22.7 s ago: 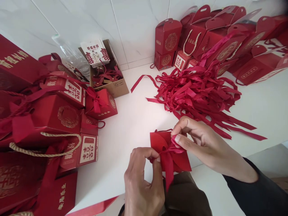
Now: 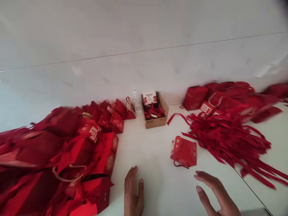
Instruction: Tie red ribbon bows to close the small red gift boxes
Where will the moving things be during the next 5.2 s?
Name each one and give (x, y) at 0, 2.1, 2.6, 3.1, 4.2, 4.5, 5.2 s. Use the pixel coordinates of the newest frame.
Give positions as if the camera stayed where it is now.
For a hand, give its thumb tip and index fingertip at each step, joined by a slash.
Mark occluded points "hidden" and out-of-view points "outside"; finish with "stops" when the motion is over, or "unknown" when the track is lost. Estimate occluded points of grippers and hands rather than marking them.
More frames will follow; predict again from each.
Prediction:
small red gift box with cord handles: (184, 152) (184, 152) (182, 155) (189, 164) (188, 163) (185, 164) (180, 166)
red ribbon strip: hidden (212, 117) (218, 128) (227, 144) (205, 158) (193, 158) (175, 163)
left hand: (136, 176)/(134, 166) (166, 161)/(157, 154) (181, 156)/(171, 143) (185, 169)/(183, 156) (183, 162)/(187, 163) (181, 167)/(173, 159) (173, 168)/(166, 163)
right hand: (205, 184)/(201, 172) (221, 120)/(218, 119) unknown

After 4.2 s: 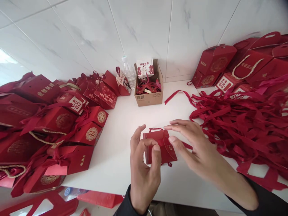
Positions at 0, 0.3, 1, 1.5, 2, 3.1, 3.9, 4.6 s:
small red gift box with cord handles: (160, 147) (157, 148) (153, 149) (155, 148) (159, 147) (160, 146) (161, 147) (171, 155)
red ribbon strip: (185, 145) (169, 142) (147, 144) (143, 147) (134, 147) (174, 146) (178, 147) (179, 136)
left hand: (154, 145)/(159, 147) (151, 149)/(144, 140) (142, 149)/(137, 143) (137, 147)/(141, 145) (109, 151)/(109, 157) (140, 140)/(147, 140) (148, 134)/(147, 130) (165, 139)/(165, 132)
right hand: (168, 138)/(163, 133) (157, 139)/(157, 145) (150, 140)/(150, 147) (149, 142)/(150, 149) (166, 150)/(165, 127) (180, 146)/(180, 150) (183, 145)/(193, 160) (171, 133)/(180, 146)

